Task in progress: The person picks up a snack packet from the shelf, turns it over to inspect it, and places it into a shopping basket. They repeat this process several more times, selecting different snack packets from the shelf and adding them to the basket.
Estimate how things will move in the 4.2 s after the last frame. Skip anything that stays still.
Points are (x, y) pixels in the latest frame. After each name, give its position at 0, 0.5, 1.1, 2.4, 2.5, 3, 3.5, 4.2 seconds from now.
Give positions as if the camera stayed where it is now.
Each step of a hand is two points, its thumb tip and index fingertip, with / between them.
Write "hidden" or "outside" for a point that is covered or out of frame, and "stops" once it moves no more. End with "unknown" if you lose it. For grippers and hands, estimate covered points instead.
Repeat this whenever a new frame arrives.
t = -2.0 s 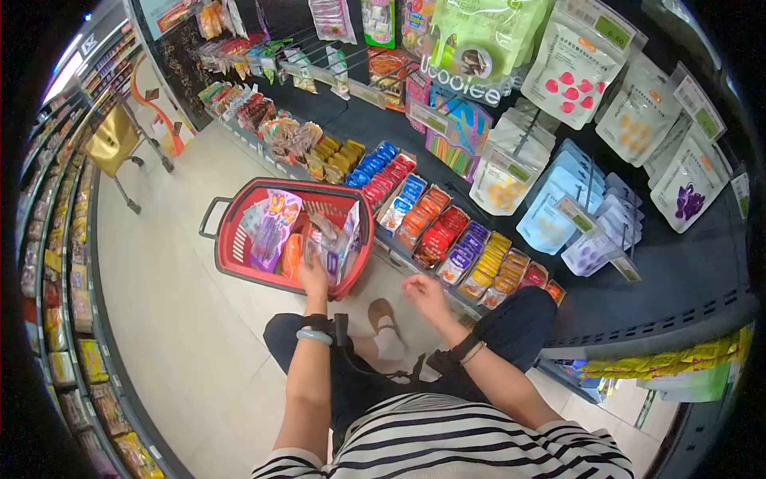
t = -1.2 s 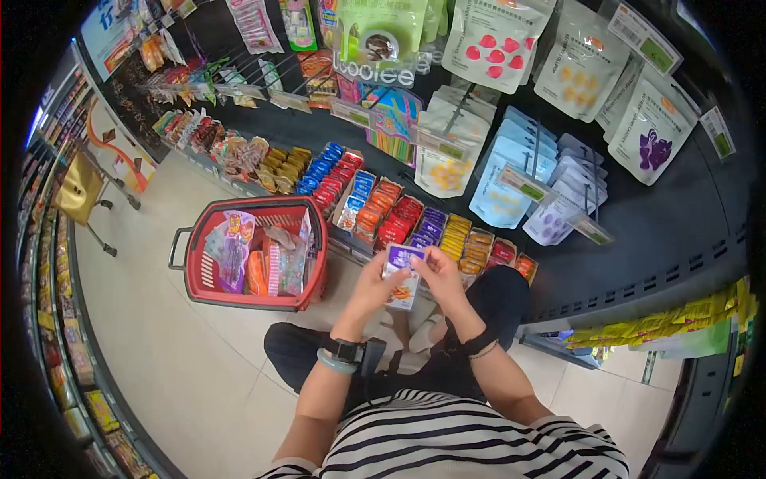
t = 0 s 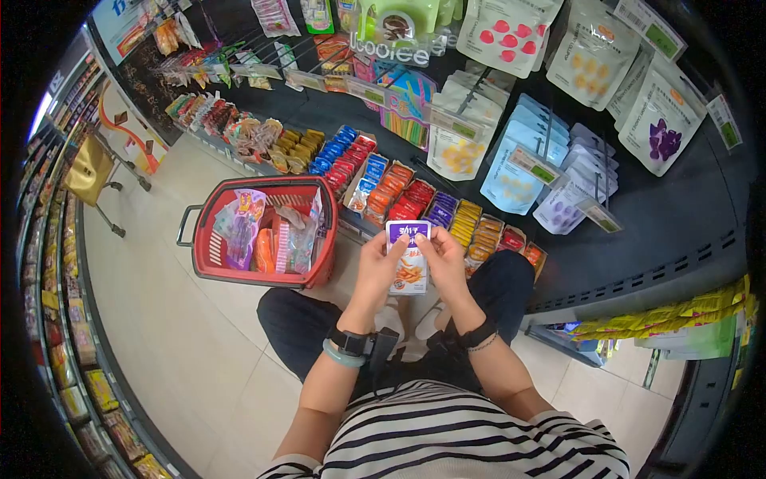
purple and white snack packet: (408, 256) (411, 252) (410, 247) (437, 256) (446, 239) (427, 242) stops
left hand: (406, 238)/(410, 237) (406, 235)/(409, 234) (412, 233)/(414, 232) (416, 270)/(415, 262) (409, 263)/(407, 253) (425, 262)/(423, 249) (395, 257)/(391, 248) (343, 264)/(323, 249)
right hand: (420, 237)/(418, 240) (417, 235)/(418, 241) (421, 238)/(426, 246) (452, 248)/(451, 245) (459, 234)/(460, 231) (435, 245)/(438, 233) (420, 255)/(429, 231) (400, 298)/(401, 277)

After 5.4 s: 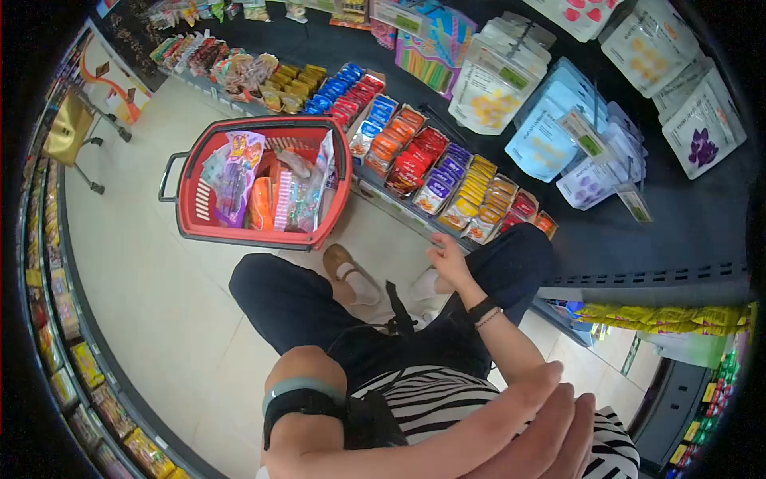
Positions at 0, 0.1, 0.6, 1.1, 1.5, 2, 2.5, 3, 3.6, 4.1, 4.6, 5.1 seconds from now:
yellow and white snack packet: (457, 213) (457, 213) (457, 213) (457, 213) (457, 213) (458, 214) (455, 234) (437, 257) (425, 264) (396, 245) (390, 252) (427, 235)
left hand: (574, 422)/(585, 405) (589, 422)/(593, 406) (586, 427)/(585, 410) (590, 442)/(600, 429) (455, 253)/(471, 241) (441, 245)/(440, 232) (455, 249)/(458, 242) (445, 235)/(448, 233) (441, 237)/(441, 243) (392, 224)/(406, 224) (377, 225)/(389, 230) (428, 242)/(440, 232)
right hand: (427, 250)/(432, 236) (426, 250)/(430, 235) (425, 250)/(429, 237) (428, 251)/(432, 238) (460, 229)/(471, 214) (466, 221)/(469, 217) (485, 212)/(478, 211) (460, 234)/(458, 235) (445, 246)/(450, 241) (425, 261)/(423, 262) (415, 279)/(431, 287) (421, 279)/(438, 274)

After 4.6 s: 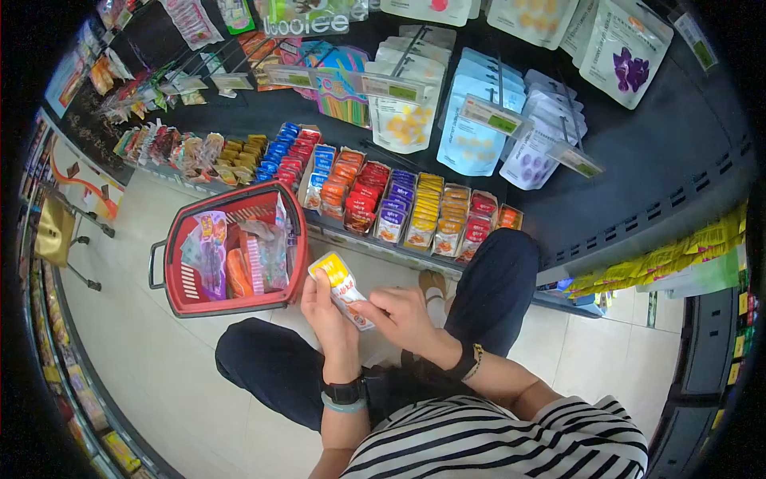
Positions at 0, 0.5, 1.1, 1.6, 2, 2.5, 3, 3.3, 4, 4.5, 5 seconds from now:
yellow and white snack packet: (342, 290) (373, 264) (372, 274) (369, 283) (362, 284) (280, 265) (259, 273) stops
yellow and white snack packet: hidden hidden hidden hidden hidden hidden (420, 234) (420, 234) (419, 233) (401, 246) (393, 275)
left hand: (314, 269)/(328, 270) (364, 272)/(381, 259) (334, 268)/(371, 255) (326, 279)/(364, 272) (317, 282)/(352, 272) (281, 280)/(259, 270) (366, 267)/(355, 251) (412, 260)/(408, 245) (401, 272)/(398, 259) (401, 270)/(392, 254) (380, 286)/(383, 268)
right hand: (358, 308)/(380, 312) (371, 307)/(384, 298) (392, 286)/(393, 289) (392, 295)/(397, 297) (383, 296)/(388, 298) (299, 290)/(297, 263) (390, 257)/(399, 242) (427, 244)/(429, 239) (423, 253)/(425, 235) (412, 255)/(414, 237) (414, 274)/(408, 262)

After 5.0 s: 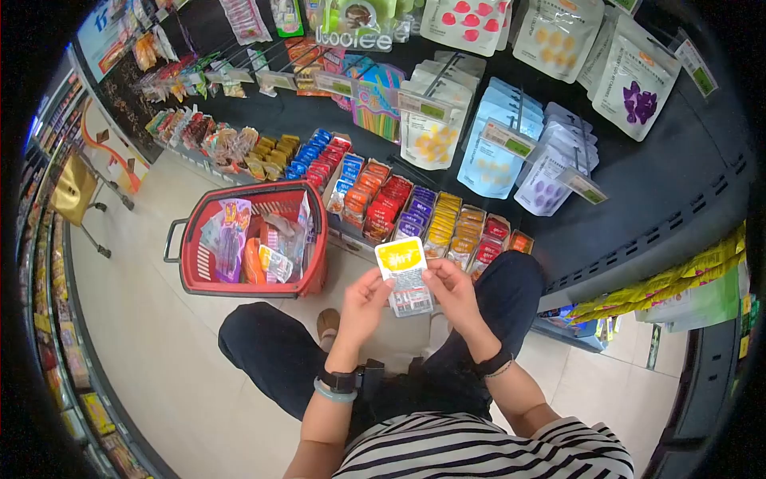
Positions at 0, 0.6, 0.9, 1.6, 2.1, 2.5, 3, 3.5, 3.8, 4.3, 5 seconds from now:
yellow and white snack packet: (405, 277) (402, 293) (374, 286) (279, 261) (279, 261) (279, 261) (279, 261) (279, 261) (279, 261) hidden hidden
yellow and white snack packet: hidden hidden hidden (428, 252) (432, 248) (410, 256) (401, 285) (376, 297) (328, 279) (279, 260) (279, 260)
left hand: (392, 282)/(396, 267) (386, 301)/(389, 284) (357, 292)/(356, 275) (322, 278)/(307, 267) (405, 285)/(403, 274) (419, 272)/(411, 250) (386, 279)/(387, 261) (357, 291)/(357, 271) (306, 278)/(306, 267) (311, 278)/(300, 272) (410, 284)/(410, 275)
right hand: (425, 275)/(421, 265) (419, 288)/(415, 289) (388, 285)/(385, 280) (383, 274)/(391, 262) (437, 261)/(439, 253) (430, 260)/(428, 252) (411, 270)/(410, 265) (379, 279)/(381, 277) (338, 282)/(339, 268) (388, 266)/(398, 251) (440, 252)/(438, 249)

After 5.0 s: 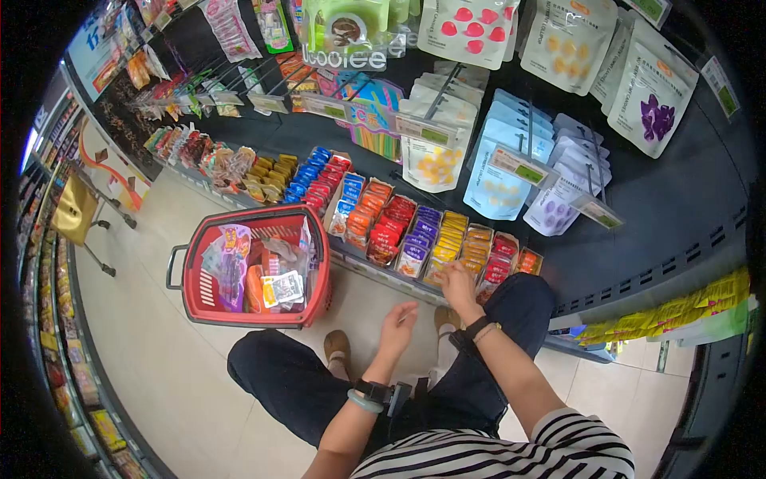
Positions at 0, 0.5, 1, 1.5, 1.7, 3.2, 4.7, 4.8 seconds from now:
yellow and white snack packet: (439, 271) (403, 316) (358, 350) (322, 330) (282, 310) (275, 298) hidden hidden
yellow and white snack packet: hidden hidden hidden hidden hidden (405, 298) (263, 302) (263, 302)
left hand: (416, 314)/(416, 304) (403, 318)/(398, 301) (355, 347)/(352, 325) (321, 328)/(314, 311) (277, 308)/(271, 296) (388, 298)/(389, 285) (362, 303)/(353, 289) (394, 301)/(388, 287)
right hand: (447, 276)/(444, 273) (423, 304)/(426, 286) (382, 346)/(388, 342) (352, 336)/(355, 325) (323, 319)/(328, 296) (428, 293)/(430, 284) (420, 277)/(429, 262) (436, 268)/(444, 252)

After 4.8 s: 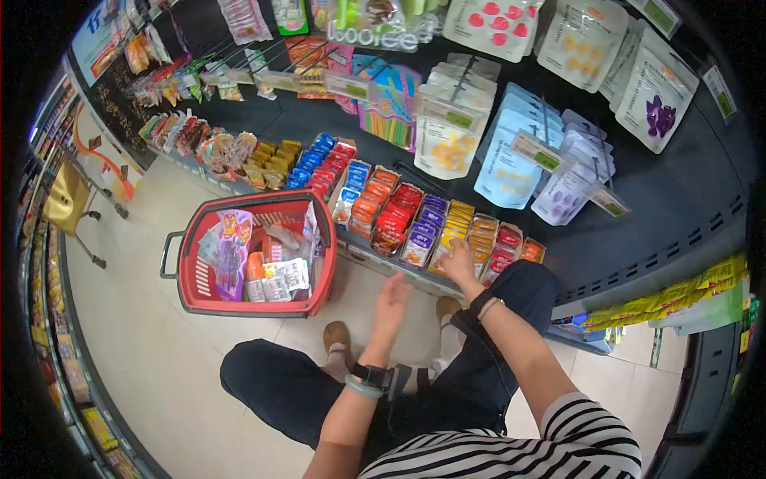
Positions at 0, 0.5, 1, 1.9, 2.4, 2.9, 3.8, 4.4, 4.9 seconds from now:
yellow and white snack packet: (442, 260) (446, 256) (429, 282) (330, 299) (285, 274) (287, 274) (287, 274) (287, 274) hidden
yellow and white snack packet: hidden hidden hidden hidden (445, 258) (445, 258) (396, 298) (377, 313) (279, 280)
left hand: (406, 287)/(399, 273) (450, 280)/(443, 270) (418, 276)/(419, 268) (306, 300)/(310, 292) (308, 301)/(295, 292) (431, 299)/(431, 293) (388, 300)/(386, 290) (355, 326)/(352, 308) (288, 302)/(281, 293)
right hand: (443, 256)/(452, 241) (453, 250)/(458, 247) (446, 280)/(445, 281) (346, 311)/(347, 305) (380, 279)/(380, 274) (456, 250)/(462, 233) (415, 298)/(420, 292) (391, 329)/(394, 330) (358, 303)/(360, 281)

